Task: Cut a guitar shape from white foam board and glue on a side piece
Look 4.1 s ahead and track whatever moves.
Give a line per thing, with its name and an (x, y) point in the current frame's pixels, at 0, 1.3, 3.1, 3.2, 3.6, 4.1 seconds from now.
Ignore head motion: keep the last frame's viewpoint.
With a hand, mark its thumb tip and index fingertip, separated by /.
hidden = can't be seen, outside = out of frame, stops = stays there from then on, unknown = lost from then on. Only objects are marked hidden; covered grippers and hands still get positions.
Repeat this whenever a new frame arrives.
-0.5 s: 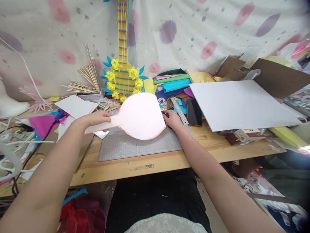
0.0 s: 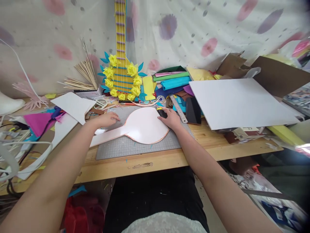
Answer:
white foam board guitar cutout: (143, 126) (143, 126) (136, 134) (137, 133) (144, 111) (143, 127)
white foam board side piece: (74, 106) (67, 108) (64, 127) stops
small white foam board offcut: hidden (135, 109) hidden hidden hidden (119, 117)
right hand: (159, 117)/(162, 109) (164, 114)/(167, 108) (164, 113)/(168, 108) (163, 111)/(164, 106) (162, 109)/(160, 109) (157, 117)/(158, 119)

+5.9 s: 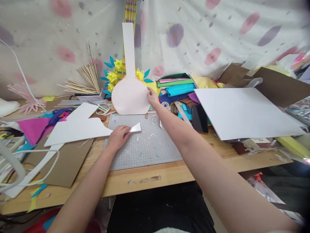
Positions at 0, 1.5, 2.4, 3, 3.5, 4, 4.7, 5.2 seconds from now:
white foam board side piece: (80, 130) (91, 143) (93, 141) (103, 136) (108, 135) stops
black and yellow utility knife: hidden (148, 130) (148, 125) (167, 109) (151, 123) (148, 128) (153, 122) (152, 116)
small white foam board offcut: (135, 128) (142, 132) (145, 132) (157, 123) (167, 116) stops
left hand: (131, 132)/(132, 130) (138, 132)/(137, 132) (140, 133)/(139, 131) (147, 128)/(147, 126) (135, 132)/(135, 126) (135, 131)/(135, 127) (136, 132)/(134, 127) (137, 132)/(136, 126)

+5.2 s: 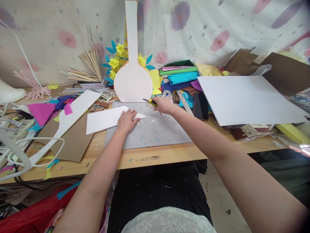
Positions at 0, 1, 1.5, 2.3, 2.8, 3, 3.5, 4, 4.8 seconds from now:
white foam board side piece: (109, 119) (121, 120) (120, 121) (121, 121) (121, 119) (121, 119) (122, 118) (123, 120) (138, 112)
black and yellow utility knife: (153, 102) (148, 108) (146, 111) (162, 122) (166, 111) (166, 111) (176, 113) stops
thin white foam board sliver: hidden hidden hidden (153, 115) (153, 115) (153, 115) (152, 113) (170, 99) hidden
left hand: (138, 118)/(138, 112) (141, 116)/(136, 110) (141, 116)/(136, 109) (141, 115)/(136, 109) (145, 123)/(133, 106) (143, 123)/(133, 106) (143, 123)/(135, 106) (143, 126)/(135, 109) (126, 97)/(125, 100)

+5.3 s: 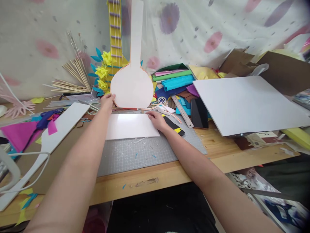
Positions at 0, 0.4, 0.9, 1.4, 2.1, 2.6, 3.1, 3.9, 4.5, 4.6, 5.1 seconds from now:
white foam board guitar cutout: (132, 83) (122, 102) (111, 112) (112, 117) (111, 117) (113, 118) (112, 118) (92, 113) (97, 119) (97, 118) (106, 116)
white foam board side piece: (131, 126) (139, 138) (140, 144) (137, 141) (137, 144) (137, 142) (137, 143) (139, 139) (135, 140) (136, 139) (138, 141)
left hand: (116, 93)/(112, 93) (100, 116)/(99, 115) (100, 128)/(99, 125) (106, 132)/(98, 129) (105, 132)/(97, 130) (106, 132)/(99, 128) (106, 133)/(99, 129) (101, 131)/(93, 120) (96, 134)/(89, 130) (96, 135)/(89, 131) (100, 134)/(96, 127)
right hand: (149, 116)/(145, 114) (154, 118)/(150, 117) (147, 120)/(149, 121) (141, 118)/(143, 115) (143, 119)/(144, 116) (143, 119)/(145, 116) (145, 117)/(144, 116) (155, 114)/(154, 114) (144, 136)/(145, 120) (145, 135)/(147, 120) (148, 126)/(150, 117)

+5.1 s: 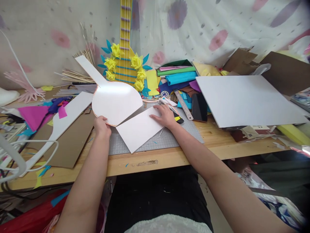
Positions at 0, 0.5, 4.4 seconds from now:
white foam board guitar cutout: (114, 100) hidden (122, 104)
white foam board side piece: (140, 129) (140, 129) (142, 135)

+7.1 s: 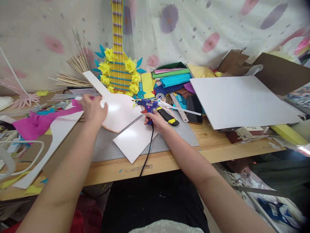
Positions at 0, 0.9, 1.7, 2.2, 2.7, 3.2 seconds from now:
white foam board guitar cutout: (118, 110) (118, 110) (118, 110) (118, 110) (113, 107) (108, 103)
blue hot glue gun: (149, 107) (149, 106) (150, 106) (150, 106) (155, 103) (155, 102)
magenta crepe paper: (41, 122) (44, 124) (38, 125) (35, 126) (40, 124) (40, 124)
left hand: (111, 102)/(107, 99) (99, 120)/(92, 117) unknown
right hand: (144, 114)/(142, 113) (144, 113)/(143, 113) (145, 113)/(144, 112) (146, 113)/(144, 112) (149, 110)/(149, 110) (149, 109)/(149, 109)

